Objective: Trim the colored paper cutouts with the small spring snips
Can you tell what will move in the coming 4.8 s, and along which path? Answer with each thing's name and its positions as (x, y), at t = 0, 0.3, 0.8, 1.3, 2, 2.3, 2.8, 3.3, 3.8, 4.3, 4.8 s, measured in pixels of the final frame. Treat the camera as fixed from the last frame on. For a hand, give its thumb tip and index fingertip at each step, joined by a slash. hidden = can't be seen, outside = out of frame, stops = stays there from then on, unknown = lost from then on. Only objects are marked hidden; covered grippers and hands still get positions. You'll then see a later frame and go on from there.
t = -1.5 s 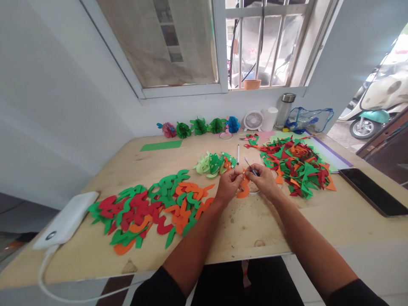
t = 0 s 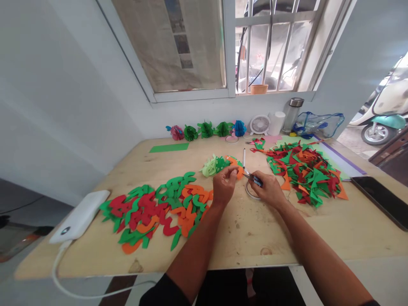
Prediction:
small spring snips: (252, 178) (251, 180) (251, 182) (251, 183) (258, 175) (259, 175) (260, 175) (265, 168) (264, 168) (262, 171) (258, 174)
wavy orange paper cutout: (237, 168) (237, 165) (238, 168) (237, 166) (248, 175) (250, 176) (253, 173) (252, 173) (254, 175) (253, 179) (250, 177)
left hand: (236, 172)/(240, 169) (239, 175)/(244, 173) (241, 177)/(243, 178) (238, 174)/(239, 176) (248, 177)/(249, 179) (249, 178)/(250, 180) (251, 181)/(252, 177) (249, 180)/(246, 170) (251, 182)/(249, 171) (253, 180)/(252, 181) (249, 179)/(248, 181)
right hand: (252, 183)/(251, 183) (251, 185)/(251, 185) (250, 186)/(250, 187) (251, 187)/(251, 187) (252, 179)/(252, 180) (251, 179)/(253, 181) (253, 178)/(255, 181) (257, 172)/(259, 174) (257, 172)/(259, 174) (255, 174)/(257, 177) (252, 179)/(254, 181)

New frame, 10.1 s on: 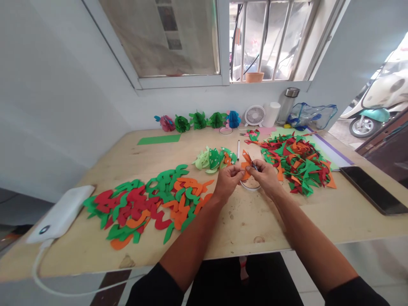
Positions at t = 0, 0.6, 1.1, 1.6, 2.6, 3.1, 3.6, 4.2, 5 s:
small spring snips: (254, 167) (249, 167) (247, 171) (242, 174) (244, 174) (245, 169) (244, 173) (245, 173) (254, 166)
wavy orange paper cutout: (246, 166) (233, 153) (239, 156) (237, 156) (241, 172) (237, 169) (238, 169) (238, 171) (243, 173)
left hand: (249, 171)/(245, 173) (236, 166)/(237, 164) (239, 170)/(240, 161) (235, 167)/(239, 166) (239, 169)/(240, 171) (234, 163)/(234, 163) (238, 171)/(242, 158) (237, 171)/(242, 158) (235, 166)/(228, 157)
right hand: (246, 169)/(250, 172) (244, 171)/(245, 170) (243, 176)/(242, 175) (242, 177)/(242, 173) (244, 178)/(245, 176) (246, 174)/(249, 174) (245, 176)/(248, 176) (244, 177)/(247, 177) (254, 170)/(257, 169)

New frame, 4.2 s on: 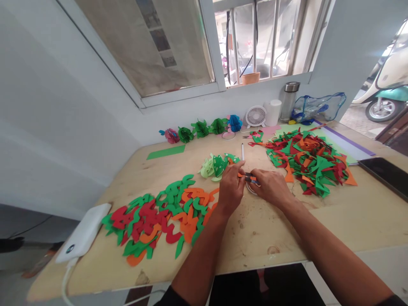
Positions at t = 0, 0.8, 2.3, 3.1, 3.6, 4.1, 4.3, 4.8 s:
small spring snips: (251, 178) (260, 169) (252, 178) hidden hidden hidden hidden hidden
wavy orange paper cutout: (243, 176) (248, 178) (233, 166) (249, 175) (246, 169) (245, 168) (244, 174) (240, 175)
left hand: (241, 177)/(245, 163) (239, 171)/(232, 163) (231, 171)/(215, 157) (244, 177)/(246, 160) (236, 174)/(226, 158) (246, 177)/(235, 158) (245, 176)/(235, 157) (239, 172)/(225, 155)
right hand: (251, 181)/(254, 181) (261, 173)/(264, 172) (256, 183)/(257, 181) (250, 169)/(248, 179) (252, 170)/(252, 173) (253, 168)/(251, 171) (248, 173)/(245, 177) (251, 170)/(249, 175)

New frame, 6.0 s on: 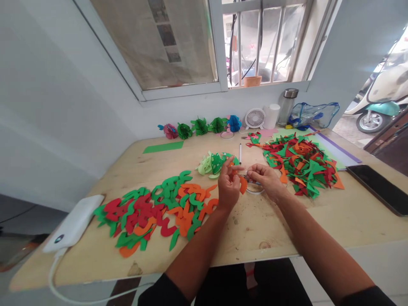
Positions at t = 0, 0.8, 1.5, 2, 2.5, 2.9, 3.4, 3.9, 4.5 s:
wavy orange paper cutout: (242, 180) (238, 171) (243, 162) (242, 159) (243, 158) (244, 159) (245, 159) (249, 159) (248, 159)
left hand: (238, 176)/(236, 159) (235, 171)/(234, 155) (246, 174)/(234, 157) (241, 173)/(228, 155) (241, 173)/(228, 156) (241, 173)/(228, 157) (238, 174)/(227, 155) (240, 175)/(231, 155) (241, 176)/(234, 155)

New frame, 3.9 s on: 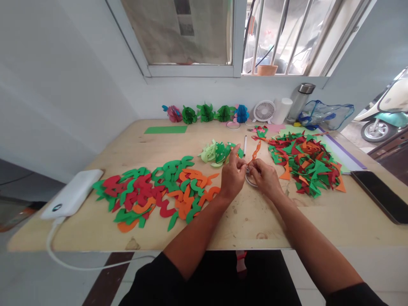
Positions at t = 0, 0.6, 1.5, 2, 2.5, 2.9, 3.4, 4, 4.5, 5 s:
left hand: (245, 167)/(239, 146) (246, 168)/(242, 146) (245, 168)/(243, 147) (245, 168)/(242, 148) (246, 168)/(242, 148) (246, 169)/(243, 149) (247, 168)/(243, 149) (246, 168)/(244, 149) (245, 168)/(246, 150) (246, 166)/(243, 149)

